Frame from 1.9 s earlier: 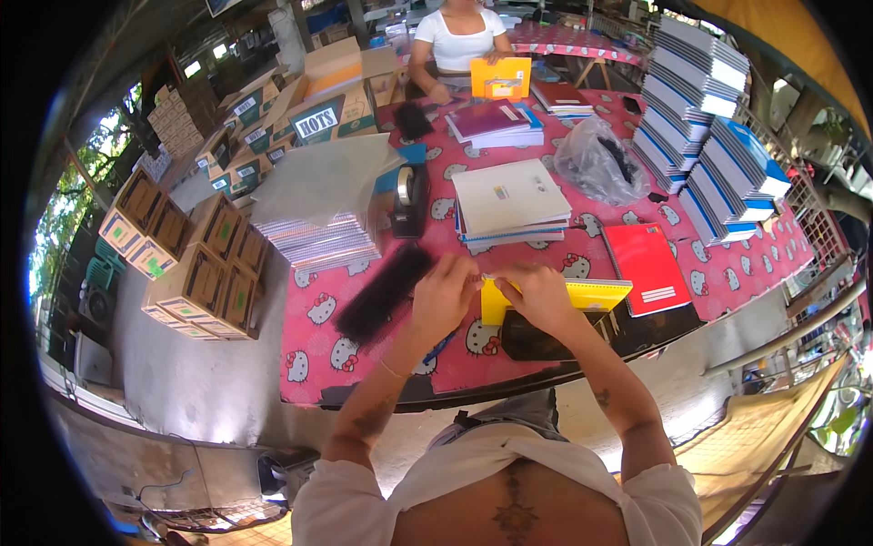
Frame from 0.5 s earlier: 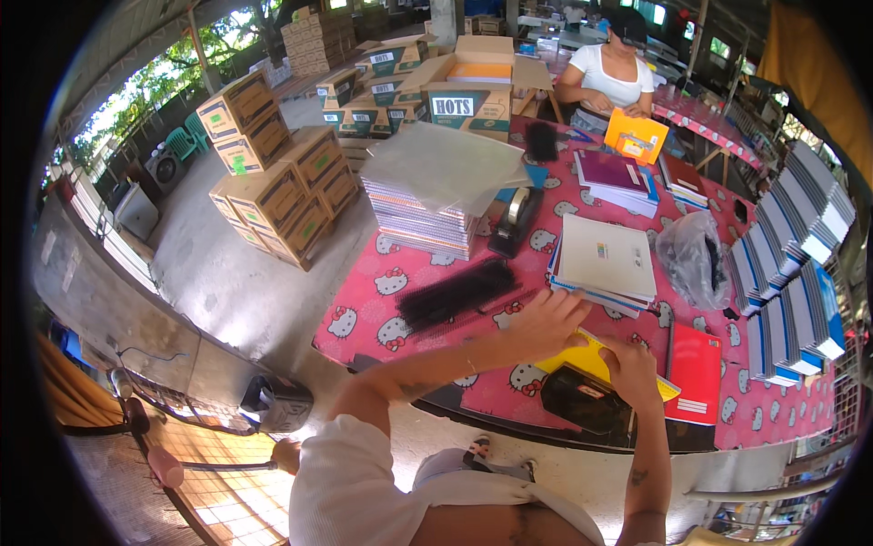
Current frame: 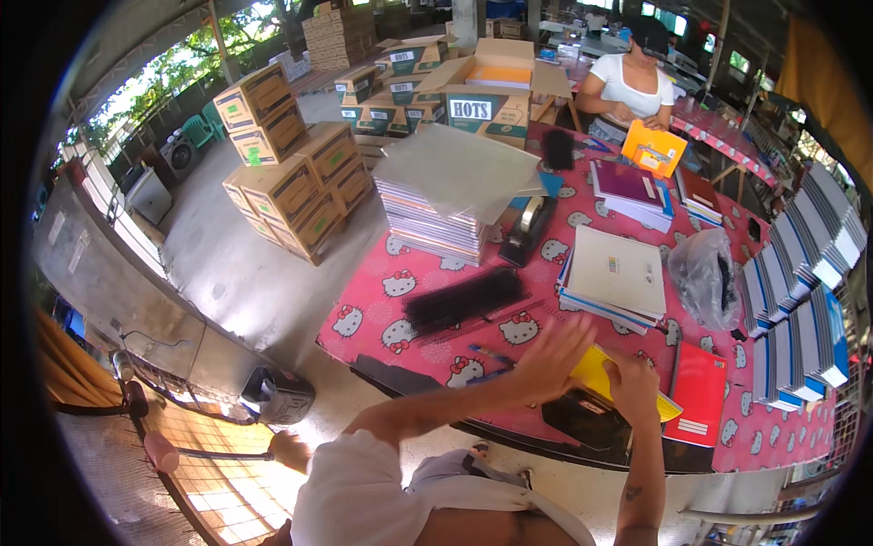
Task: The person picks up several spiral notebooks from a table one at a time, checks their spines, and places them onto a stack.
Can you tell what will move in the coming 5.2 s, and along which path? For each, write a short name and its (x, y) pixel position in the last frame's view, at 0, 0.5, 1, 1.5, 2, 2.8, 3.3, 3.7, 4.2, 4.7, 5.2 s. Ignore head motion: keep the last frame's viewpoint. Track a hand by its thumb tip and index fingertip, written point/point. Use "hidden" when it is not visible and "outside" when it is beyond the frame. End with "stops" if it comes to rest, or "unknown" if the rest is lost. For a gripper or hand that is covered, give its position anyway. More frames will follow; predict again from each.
yellow spiral notebook: (603, 375) (602, 374) (618, 388) (611, 379) (624, 388) (624, 389) (605, 372) (610, 378) (623, 414) (647, 420) (654, 429)
blue-handled pliers: (490, 363) (490, 363) (490, 363) (490, 363) (490, 363) (490, 363) (490, 363) (490, 363) (495, 357) (561, 396) (565, 379)
left hand: (580, 396)/(584, 349) (577, 411)/(588, 371) (612, 368)/(623, 319) (603, 400)/(617, 355) (618, 385)/(629, 353) (641, 372)/(650, 319) (647, 414)/(661, 364) (645, 437)/(657, 394) (521, 364)/(518, 346) (551, 380)/(566, 388) (565, 389)/(563, 366)
right hand: (612, 363)/(610, 350) (629, 375)/(637, 353) (634, 384)/(638, 372) (623, 380)/(632, 360) (636, 405)/(640, 387) (626, 401)/(625, 389) (626, 399)/(623, 390) (629, 402)/(625, 400) (569, 425)/(575, 407) (596, 377)/(605, 372) (602, 384)/(611, 380)

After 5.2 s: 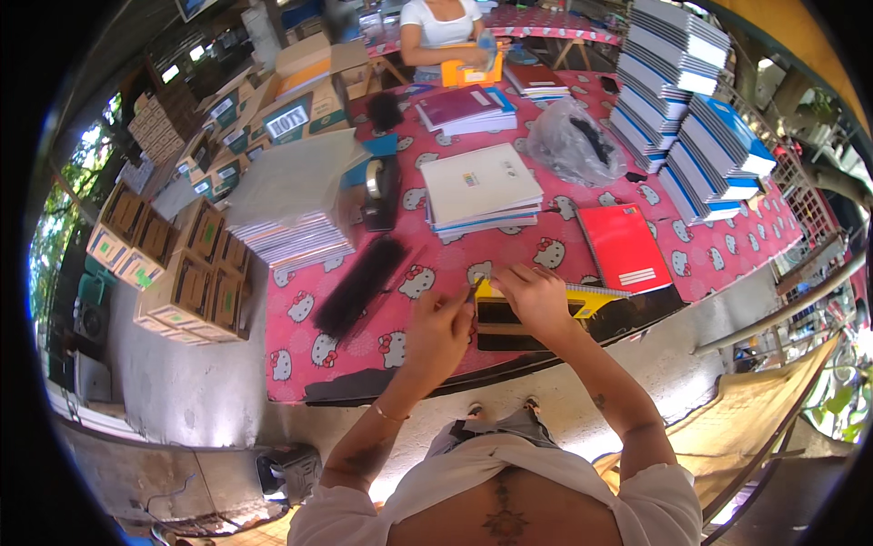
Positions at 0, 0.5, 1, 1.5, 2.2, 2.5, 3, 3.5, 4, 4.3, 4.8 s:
yellow spiral notebook: (573, 298) (634, 223) (602, 255) (619, 241) stops
white spiral notebook: (480, 184) (480, 184) (480, 184) (480, 179) (471, 184) (445, 164) (582, 273) (535, 280) (518, 285) (544, 282) (542, 284)
blue-handled pliers: (464, 303) (436, 326) (416, 343) stops
left hand: (467, 311)/(455, 292) (414, 309)/(409, 292) (469, 228)/(465, 210) (482, 211)/(483, 203) (469, 198)/(467, 196) (410, 193)/(382, 181) (521, 264)/(524, 250) (473, 279)/(471, 255) (396, 280)/(390, 271) (417, 273)/(412, 259) (444, 284)/(441, 276)
right hand: (498, 287)/(503, 279) (679, 207)/(673, 207) (631, 245)/(633, 241) (569, 236)/(570, 219) (524, 165)/(512, 175) (495, 174)/(489, 150) (607, 309)/(603, 300) (569, 313)/(584, 284) (575, 289)/(615, 259) (470, 284)/(465, 262) (467, 274)/(468, 266)

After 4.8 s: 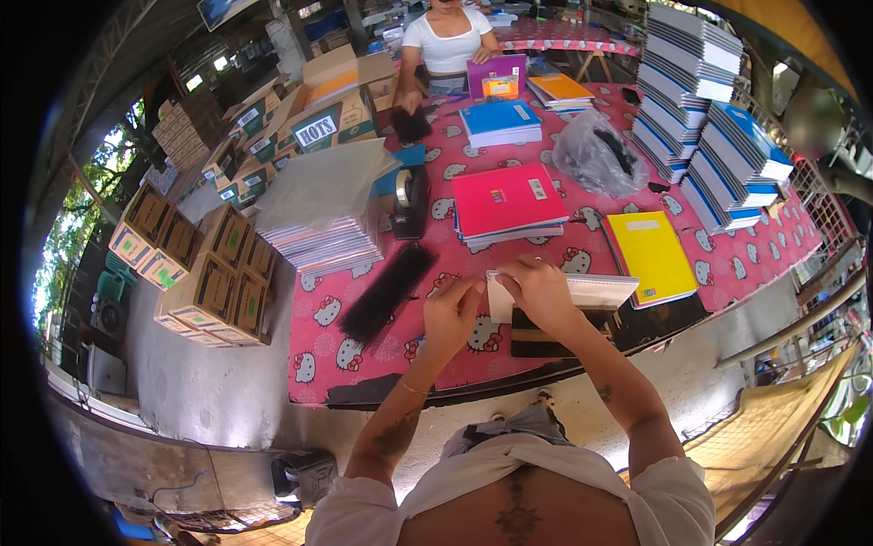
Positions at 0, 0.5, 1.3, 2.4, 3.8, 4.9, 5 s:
white spiral notebook: (576, 291) (576, 292) (580, 289) (538, 289) (554, 287) stops
left hand: (480, 288)/(478, 280) (481, 280)/(474, 276) (495, 276)/(491, 266) (496, 278)/(494, 258) (538, 316)/(527, 268) (562, 291)/(550, 243) (564, 280)/(550, 232)
right hand: (504, 279)/(504, 270) (502, 278)/(501, 271) (510, 282)/(506, 272) (547, 285)/(539, 275) (540, 281)/(541, 236) (583, 297)/(578, 289) (584, 297)/(579, 289)

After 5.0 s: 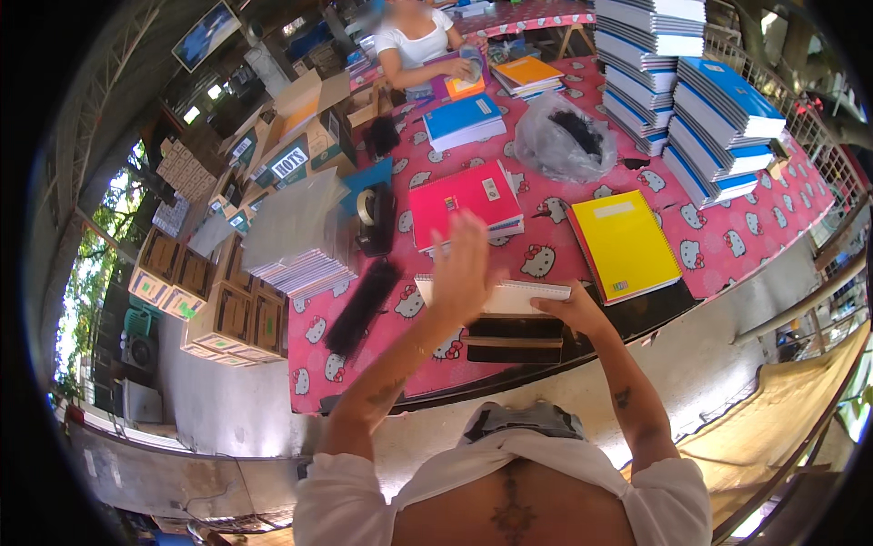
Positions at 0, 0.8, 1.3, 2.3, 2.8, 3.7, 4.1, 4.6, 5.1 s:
white spiral notebook: (502, 298) (483, 292) (487, 291) (468, 330) (470, 331) (620, 186) (640, 240) (619, 236) (619, 236)
pink spiral notebook: (465, 202) (465, 202) (465, 202) (465, 202) (465, 202) (465, 202) (465, 202) (451, 204) (500, 240)
blue-handled pliers: (415, 350) (415, 350) (415, 350) (432, 341) (433, 327) (409, 343) (401, 348) stops
left hand: (511, 287)/(488, 240) (547, 302)/(528, 251) (568, 333)/(555, 281) (415, 326)/(432, 320) (428, 315)/(441, 318) (532, 192)/(521, 167) (593, 251)/(584, 231) (478, 229)/(472, 215) (498, 270)/(499, 258)
right hand: (535, 302)/(532, 292) (536, 299)/(529, 283) (540, 302)/(534, 289) (463, 294)/(461, 279) (460, 295)/(462, 286) (662, 266)/(668, 247) (668, 261)/(668, 251) (673, 257)/(674, 246) (550, 216)/(533, 222)

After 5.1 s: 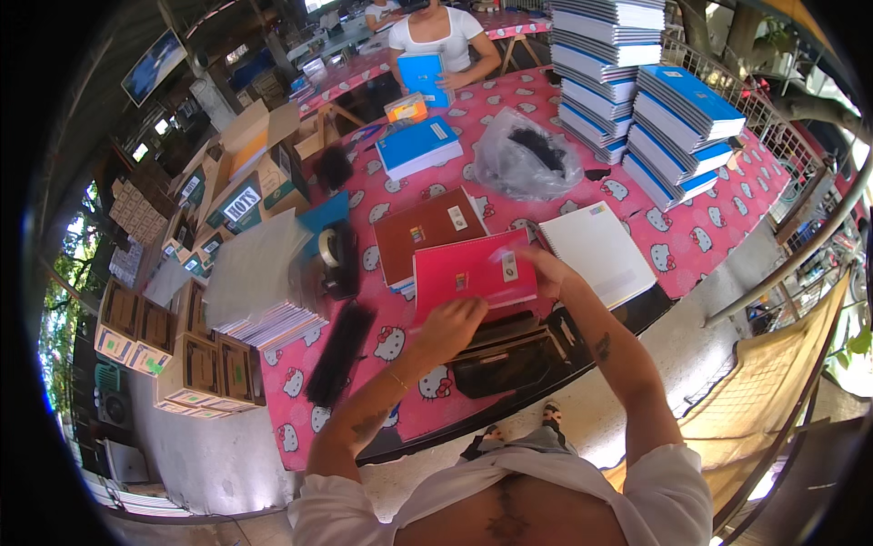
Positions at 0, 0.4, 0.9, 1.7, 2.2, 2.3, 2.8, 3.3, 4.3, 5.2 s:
pink spiral notebook: (473, 274) (496, 291) (529, 314) (476, 338) (493, 338) (493, 339) (491, 339) (494, 342) (453, 346) (465, 335)
left hand: (475, 305)/(474, 292) (437, 311)/(433, 285) (466, 341)/(466, 331) (362, 346)/(356, 340) (379, 346)/(374, 333) (389, 353)/(387, 338) (403, 346)/(401, 338) (403, 338)/(397, 327) (415, 340)/(408, 325) (458, 349)/(428, 307)
right hand: (521, 243)/(502, 249) (561, 287)/(554, 275) (582, 303)/(577, 292) (534, 329)/(558, 293) (421, 339)/(418, 329) (421, 337)/(420, 329) (420, 333)/(419, 328) (426, 339)/(420, 328) (457, 337)/(446, 325) (468, 333)/(457, 318)

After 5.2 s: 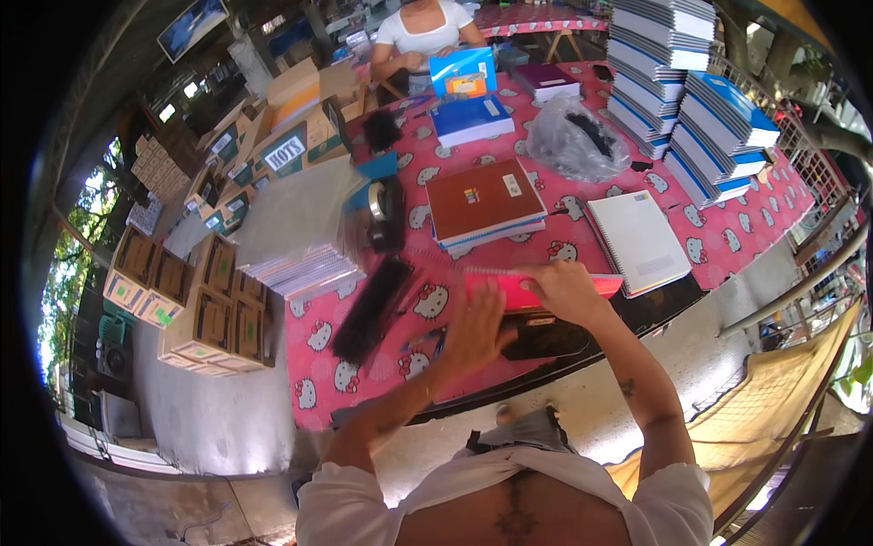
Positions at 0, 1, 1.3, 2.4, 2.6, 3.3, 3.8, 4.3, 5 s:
pink spiral notebook: (525, 291) (530, 291) (532, 287) (513, 285) (529, 281) (549, 293) (570, 314) (576, 315) (633, 241)
blue-handled pliers: (428, 340) (428, 340) (428, 340) (428, 340) (428, 340) (428, 340) (416, 357) (472, 325) hidden
left hand: (510, 308)/(488, 260) (542, 325)/(523, 284) (546, 320)/(533, 278) (592, 287)/(574, 233) (596, 309)/(580, 255) (552, 326)/(525, 294) (440, 357)/(432, 337) (460, 303)/(482, 306) (444, 342)/(443, 327)
right hand: (526, 290)/(516, 274) (571, 299)/(563, 282) (571, 293)/(564, 278) (570, 298)/(562, 285) (571, 297)/(564, 286) (556, 351)/(562, 332) (499, 310)/(494, 289) (498, 288)/(506, 281) (676, 223)/(675, 210)

